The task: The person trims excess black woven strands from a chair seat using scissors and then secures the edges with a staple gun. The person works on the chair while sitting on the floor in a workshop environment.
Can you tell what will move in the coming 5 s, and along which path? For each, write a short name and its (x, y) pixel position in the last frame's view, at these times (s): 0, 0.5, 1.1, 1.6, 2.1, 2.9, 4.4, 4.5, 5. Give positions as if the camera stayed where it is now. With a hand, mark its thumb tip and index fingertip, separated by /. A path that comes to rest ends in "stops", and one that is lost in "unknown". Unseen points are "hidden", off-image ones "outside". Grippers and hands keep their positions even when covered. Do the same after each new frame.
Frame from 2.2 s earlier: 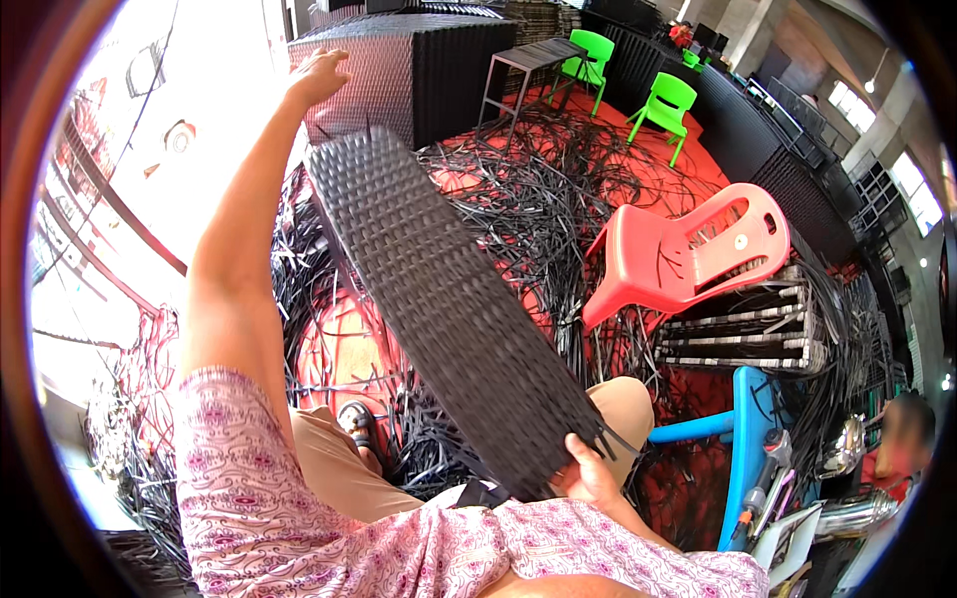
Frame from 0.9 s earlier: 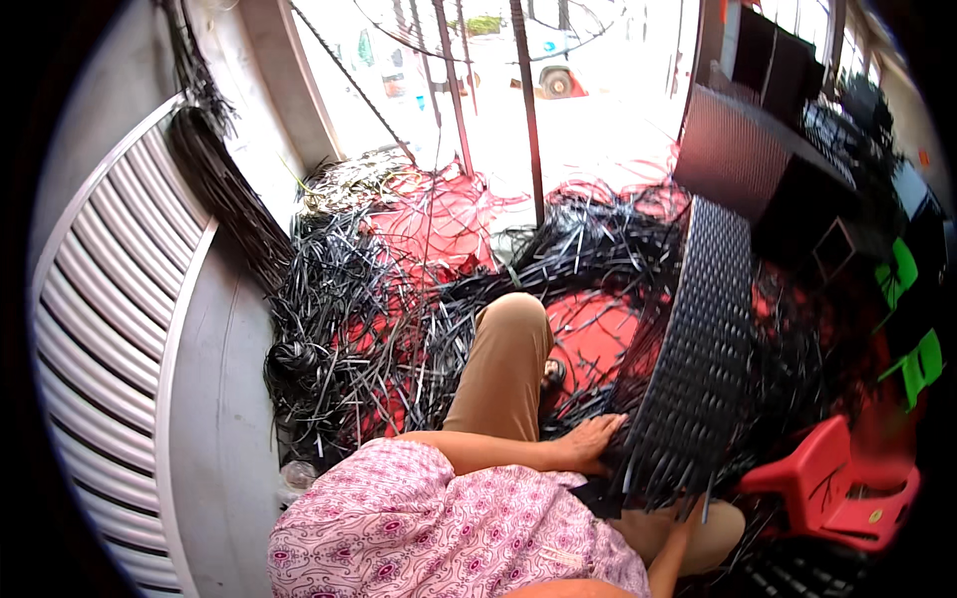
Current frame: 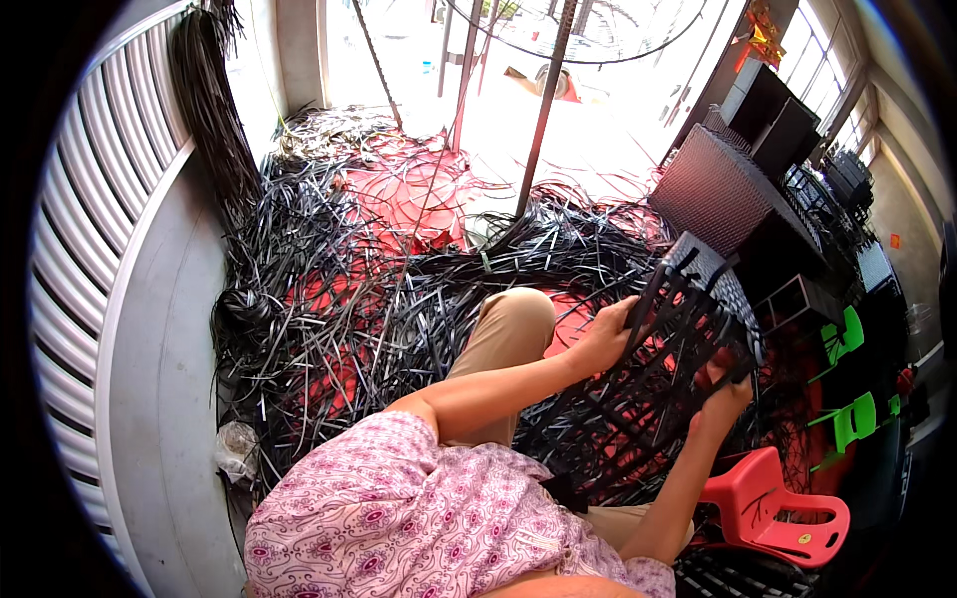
black woven rattan chair panel: (673, 359) (688, 382) (685, 392) (695, 387) (688, 391) (680, 386) (677, 396) (679, 399) (687, 410)
left hand: (650, 326)/(652, 311) (724, 313)/(719, 297) (713, 333)/(717, 309) (710, 325)/(709, 306) (698, 336)/(702, 310) (686, 335)/(691, 307) (666, 382)/(681, 347) (650, 385)/(665, 340) (684, 411)/(694, 405)
right hand: (714, 361)/(725, 350) (770, 361)/(776, 351) (767, 382)/(775, 372) (761, 377)/(770, 367) (759, 379)/(767, 369) (746, 375)/(751, 370) (709, 424)/(732, 411) (704, 424)/(729, 413) (723, 469)/(726, 461)

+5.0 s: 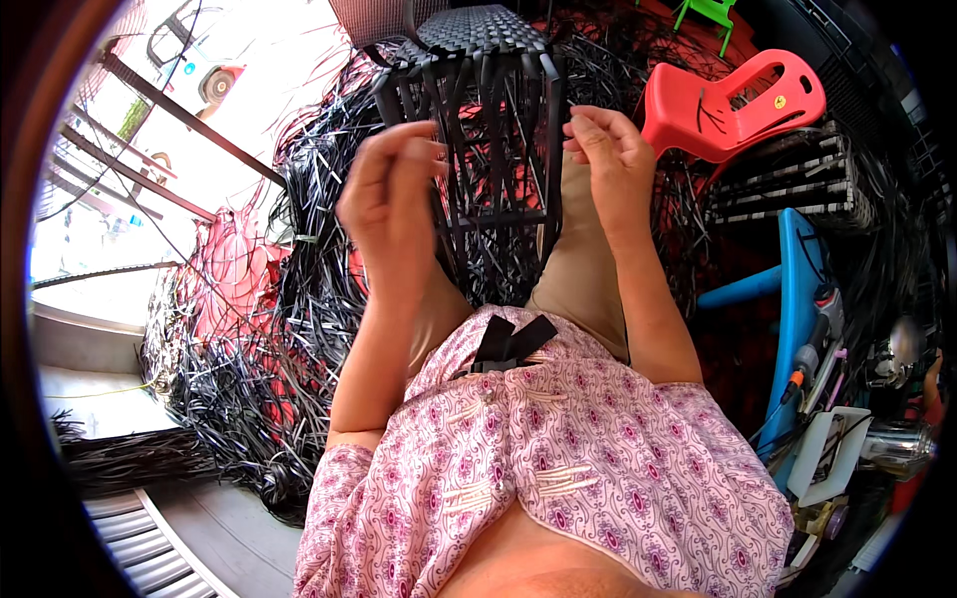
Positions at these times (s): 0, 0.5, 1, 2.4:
black woven rattan chair panel: (478, 127) (451, 123) (461, 140) (422, 156)
left hand: (418, 144)/(425, 127) (551, 104)/(575, 112) (448, 93)/(387, 43) (502, 90)/(440, 13)
right hand: (575, 122)/(572, 112) (589, 131)/(565, 131) (541, 237)/(528, 232) (696, 334)/(698, 292)

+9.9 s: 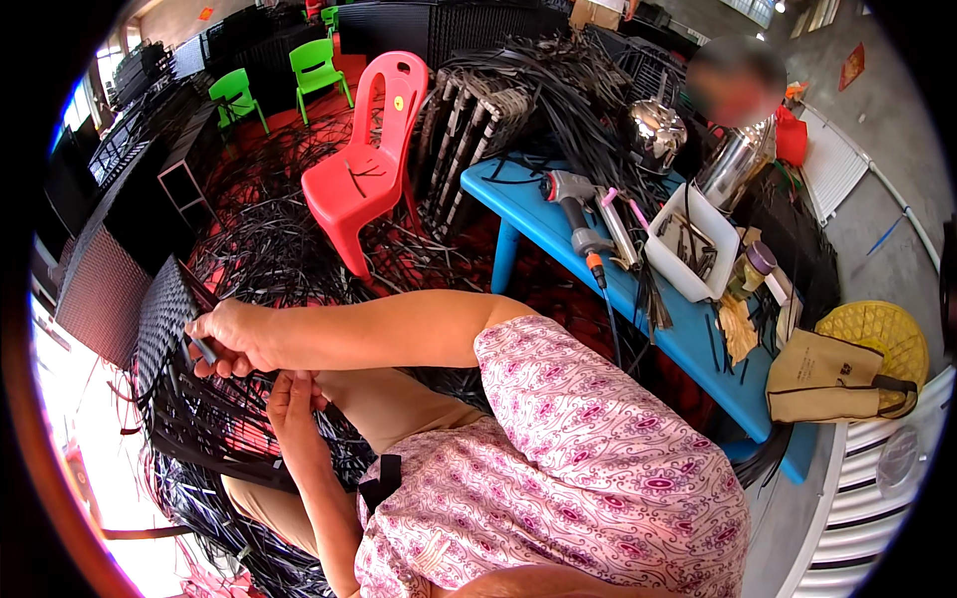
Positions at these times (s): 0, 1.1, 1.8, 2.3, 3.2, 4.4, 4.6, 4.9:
left hand: (298, 368)/(313, 375) (209, 367)/(221, 348) (220, 334)/(230, 343) (214, 337)/(221, 339) (209, 347)/(211, 345) (219, 339)/(213, 341) (219, 336)/(214, 339) (220, 334)/(225, 345)
right hand: (191, 327)/(198, 359) (217, 349)/(225, 370) (253, 375)/(266, 379) (343, 379)/(343, 380) (378, 407)/(381, 413) (569, 216)/(587, 191) (573, 218)/(587, 190) (574, 212)/(585, 177)

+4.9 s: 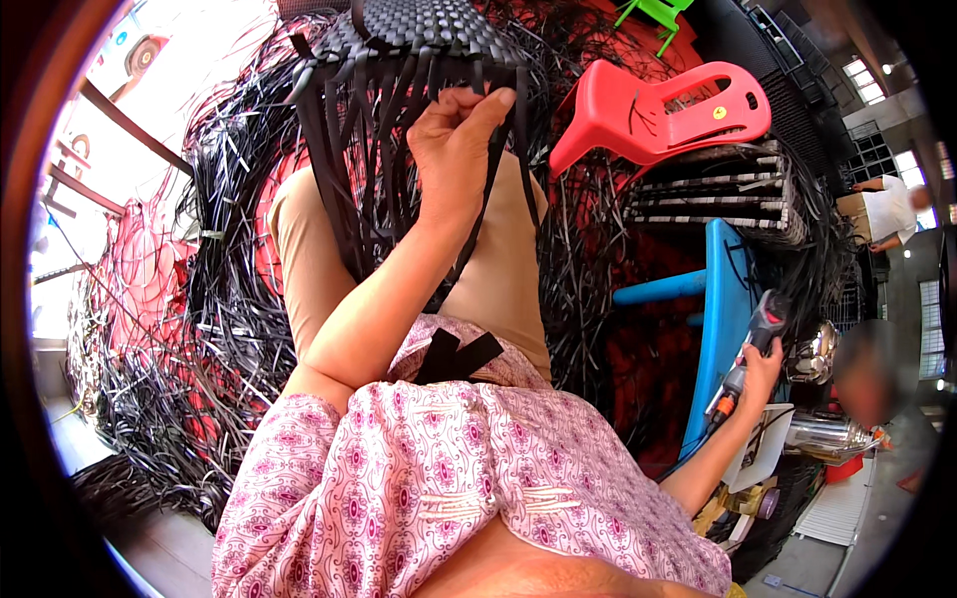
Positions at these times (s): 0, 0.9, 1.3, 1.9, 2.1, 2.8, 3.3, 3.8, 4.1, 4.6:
black woven rattan chair panel: (411, 108) (406, 112) (402, 107) (403, 106) (406, 109) (405, 109) (402, 111) (406, 114) (402, 126) (405, 123)
gray and red pneumatic staple gun: (763, 332) (588, 185) (588, 180) (583, 177) (593, 181) (580, 178) (583, 173) (589, 168) (620, 208) (643, 226)
left hand: (502, 95)/(492, 107) (499, 101)/(495, 110) (503, 101)/(497, 112) (500, 99)/(496, 103) (505, 99)/(498, 106) (495, 107)/(492, 106) (495, 107)/(493, 107) (493, 98)/(497, 102) (478, 131)/(457, 105) (442, 56)/(473, 86)
right hand: (746, 343)/(771, 332) (533, 246)/(547, 233) (530, 236)/(544, 230) (522, 217)/(535, 216) (532, 229)/(542, 225) (518, 231)/(536, 219) (521, 227)/(537, 223) (532, 222)/(550, 215) (566, 253)/(586, 221) (590, 266)/(608, 246)

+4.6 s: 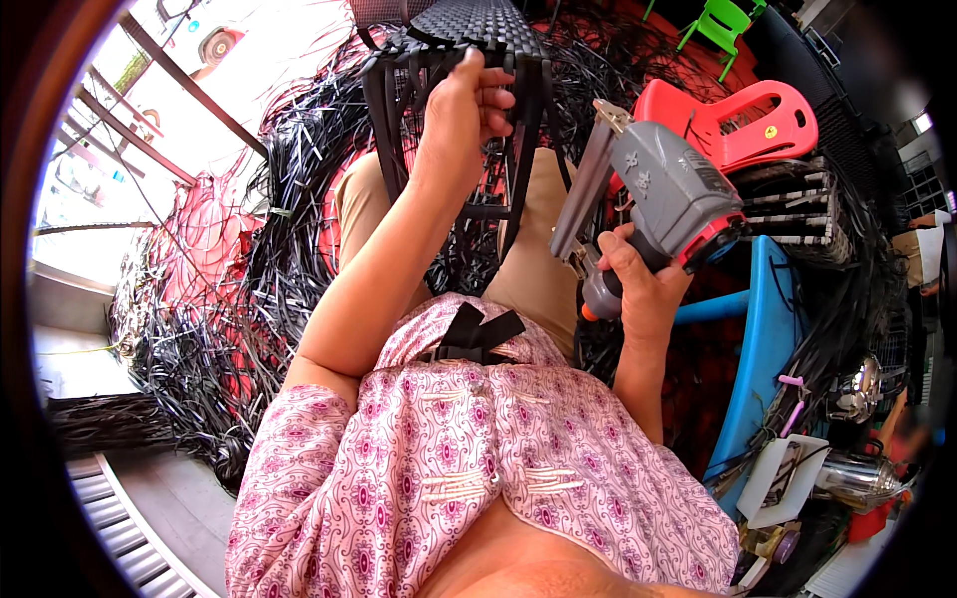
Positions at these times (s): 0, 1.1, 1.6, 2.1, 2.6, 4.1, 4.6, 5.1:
black woven rattan chair panel: (453, 108) (457, 111) (452, 106) (451, 101) (456, 100) (451, 109) (455, 115) (488, 118)
gray and red pneumatic staple gun: (658, 200) (606, 167) (588, 147) (585, 146) (587, 151) (653, 183) (675, 203) (670, 222)
left hand: (481, 54)/(511, 81) (513, 90)/(522, 98) (515, 90)/(524, 94) (514, 90)/(519, 104) (517, 89)/(521, 101) (487, 98)/(482, 91) (497, 96)/(498, 94) (435, 18)/(466, 59)
right hand: (609, 238)/(628, 223) (555, 223)/(582, 200) (537, 201)/(563, 183) (529, 191)/(548, 186) (533, 205)/(555, 193) (600, 222)/(621, 213) (627, 232)/(641, 232) (627, 269)/(650, 245)

